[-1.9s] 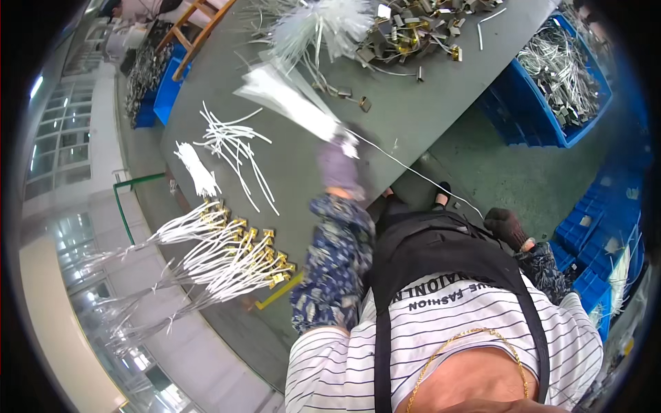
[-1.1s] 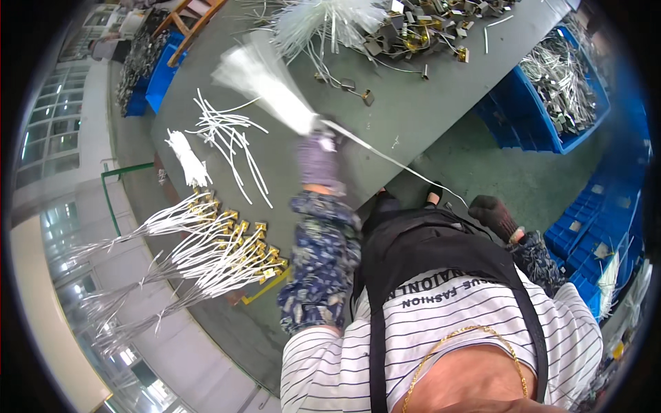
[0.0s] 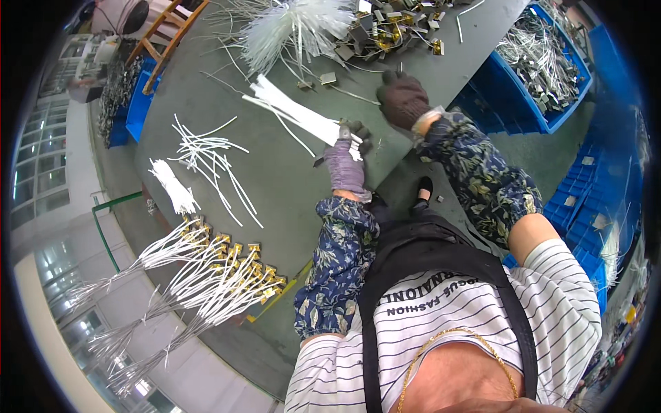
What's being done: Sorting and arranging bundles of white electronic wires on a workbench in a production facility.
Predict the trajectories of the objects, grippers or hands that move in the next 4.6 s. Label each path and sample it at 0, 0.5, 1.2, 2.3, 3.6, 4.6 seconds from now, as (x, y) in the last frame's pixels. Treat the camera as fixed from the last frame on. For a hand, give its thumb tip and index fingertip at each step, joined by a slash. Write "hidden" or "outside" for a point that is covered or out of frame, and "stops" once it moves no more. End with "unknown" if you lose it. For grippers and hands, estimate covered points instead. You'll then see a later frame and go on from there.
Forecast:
handful of white sleeving tubes: (304, 118) (275, 105) (249, 113) (251, 110) (326, 93) (248, 118)
wire with metal connector: (322, 85) (393, 154) (382, 156) (273, 104) hidden hidden
wire with metal connector: hidden hidden hidden (289, 54) (401, 140) (261, 108)
left hand: (343, 129)/(349, 134) (315, 109)/(321, 114) (290, 110)/(302, 110) (287, 128)/(294, 136) (371, 119)/(371, 126) (291, 129)/(299, 133)
right hand: (390, 107)/(390, 97) (488, 235)/(491, 235) (489, 227)/(490, 227) (335, 95)/(325, 82) (490, 220)/(491, 219) (327, 96)/(328, 90)

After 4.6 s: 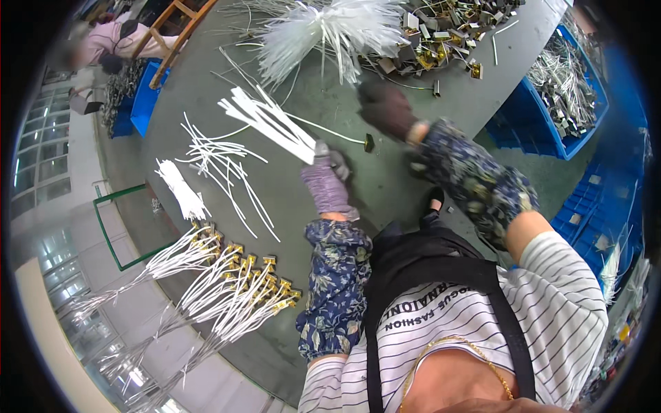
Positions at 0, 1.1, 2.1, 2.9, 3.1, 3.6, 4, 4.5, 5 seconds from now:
handful of white sleeving tubes: (279, 126) (386, 121) (381, 131) (249, 128) (307, 123) (265, 134) (396, 143) (315, 123) (249, 156)
wire with metal connector: hidden (430, 175) (300, 127) hidden hidden hidden hidden hidden hidden
wire with metal connector: hidden hidden (419, 147) (399, 166) (400, 191) (401, 185) (423, 183) (292, 113) (313, 109)
left hand: (327, 143)/(334, 147) (388, 157)/(388, 154) (410, 149)/(418, 152) (300, 117)/(313, 114) (347, 135)/(352, 138) (317, 136)/(320, 135) (413, 174)/(412, 175) (358, 152)/(357, 159) (297, 172)/(303, 171)
right hand: (364, 109)/(365, 101) (491, 234)/(492, 238) (466, 213)/(464, 205) (504, 245)/(504, 245) (504, 247)/(505, 246) (509, 246)/(511, 248) (487, 231)/(487, 232) (404, 181)/(402, 162) (344, 33)/(336, 19)

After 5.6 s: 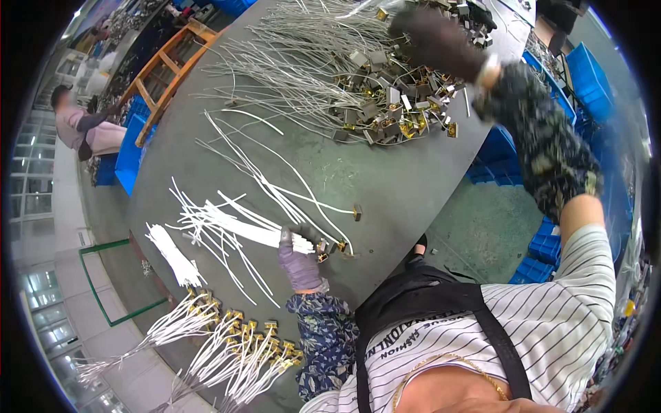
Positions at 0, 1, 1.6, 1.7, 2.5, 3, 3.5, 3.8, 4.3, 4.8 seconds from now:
handful of white sleeving tubes: (258, 231) (311, 191) (326, 161) (341, 171) (298, 144) (337, 172) (275, 203) (282, 175) (322, 189) (293, 221)
wire with gold connector: hidden (339, 169) (395, 158) stops
wire with metal connector: hidden hidden (354, 149) (352, 162) (424, 220) (417, 233) (403, 237) (406, 238) (355, 220) (317, 231)
left hand: (283, 229)/(299, 225) (350, 204)/(358, 206) (361, 167)/(374, 172) (360, 172)/(372, 177) (340, 146)/(345, 145) (371, 183)/(371, 183) (298, 190)/(308, 181) (339, 191)/(345, 191) (356, 220)/(356, 224) (324, 230)/(334, 229)
right hand: (416, 49)/(404, 31) (413, 191)/(417, 192) (417, 228)/(416, 217) (413, 236)/(408, 226) (503, 290)/(504, 290) (495, 286)/(496, 286) (495, 279)/(496, 279) (495, 279)/(495, 278) (443, 253)/(439, 246) (397, 245)/(393, 241)

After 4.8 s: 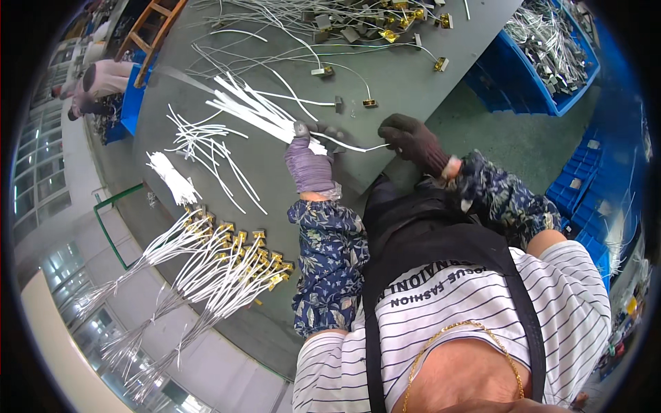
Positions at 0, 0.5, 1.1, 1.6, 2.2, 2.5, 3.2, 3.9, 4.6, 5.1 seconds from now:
handful of white sleeving tubes: (264, 116) (270, 109) (229, 115) (327, 80) (247, 66) (355, 54) (259, 90) (346, 74) (265, 61) (227, 122)
wire with gold connector: (372, 50) (372, 50) (372, 50) (385, 105) (409, 119) (418, 117) (280, 107) hidden hidden hidden
wire with metal connector: (294, 128) (278, 118) (276, 104) hidden hidden hidden hidden hidden hidden hidden
wire with gold connector: (315, 61) (315, 61) (315, 61) (315, 61) (315, 61) (315, 61) (315, 61) (425, 129) (405, 138) (344, 138)
left hand: (297, 123)/(311, 124) (310, 118)/(319, 120) (270, 129)/(280, 138) (360, 84)/(370, 85) (292, 53)/(306, 52) (380, 98)/(381, 100) (286, 117)/(288, 123) (373, 88)/(382, 90) (313, 68)/(319, 69) (262, 110)/(276, 103)
right hand: (382, 141)/(380, 139) (393, 165)/(383, 155) (426, 77)/(435, 54) (460, 175)/(460, 176) (505, 209)/(505, 212) (498, 199)/(497, 197) (363, 127)/(356, 98) (499, 213)/(495, 207) (501, 212)/(500, 214) (480, 194)/(481, 197)

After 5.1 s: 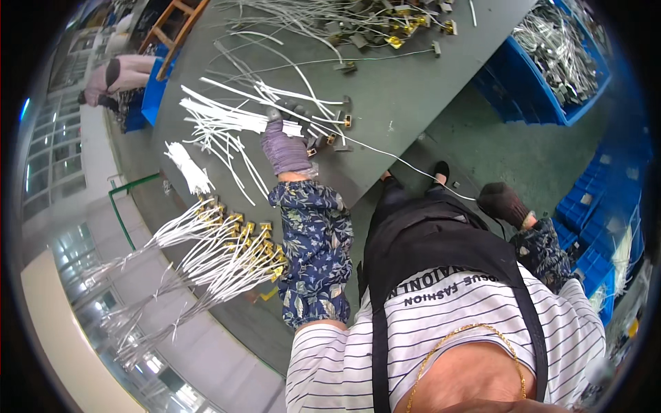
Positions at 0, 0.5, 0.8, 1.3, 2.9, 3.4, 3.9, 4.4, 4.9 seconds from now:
handful of white sleeving tubes: (240, 119) (227, 123) (217, 174) (229, 154) (293, 85) (251, 106) (316, 68) (317, 31) (344, 73)
wire with gold connector: (346, 138) (362, 179) (377, 162) (386, 176) (285, 95) (281, 98) hidden hidden hidden
wire with metal connector: (305, 28) (305, 28) (305, 28) (305, 28) (305, 28) (297, 32) (334, 43) (364, 60) (407, 119)
left hand: (272, 109)/(286, 103) (277, 122)/(283, 122) (276, 161)/(285, 150) (282, 129)/(297, 131) (326, 108)/(331, 121) (283, 125)/(294, 130) (352, 88)/(357, 91) (335, 54)/(344, 59) (369, 81)/(377, 88)
right hand: (482, 200)/(483, 203) (488, 209)/(491, 210) (495, 211)/(495, 209) (466, 214)/(465, 211) (347, 145)/(338, 123) (340, 76)/(350, 72) (374, 93)/(377, 89) (423, 128)/(425, 120) (477, 218)/(479, 222)

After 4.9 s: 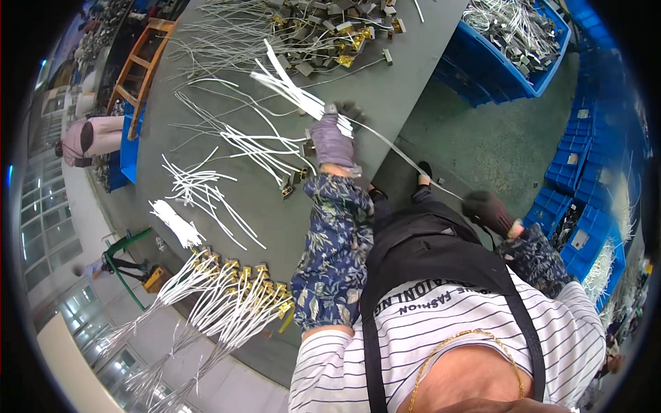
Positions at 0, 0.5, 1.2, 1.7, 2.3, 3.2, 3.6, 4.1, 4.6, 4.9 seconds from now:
handful of white sleeving tubes: (302, 98) (214, 107) (202, 141) (347, 99) (236, 134) (185, 151) (258, 126) (195, 149) (212, 161) (251, 130)
wire with metal connector: (372, 131) (389, 139) (368, 143) (341, 135) (248, 141) hidden hidden hidden hidden hidden
wire with gold connector: hidden hidden (241, 96) (241, 96) (241, 96) (358, 157) (366, 152) (356, 163) (329, 164) (276, 142)
left hand: (327, 101)/(338, 105) (246, 94)/(256, 88) (230, 125)/(237, 120) (354, 141)/(358, 145) (266, 160)/(273, 166) (212, 128)/(226, 120) (299, 129)/(312, 131) (224, 136)/(236, 129) (270, 152)/(277, 148) (292, 151)/(302, 162)
right hand: (466, 209)/(469, 211) (495, 206)/(494, 212) (486, 200)/(486, 203) (461, 191)/(461, 196) (313, 152)/(314, 125) (475, 211)/(479, 216) (469, 203)/(473, 206) (478, 205)/(484, 209) (438, 183)/(442, 176) (357, 145)/(363, 115)

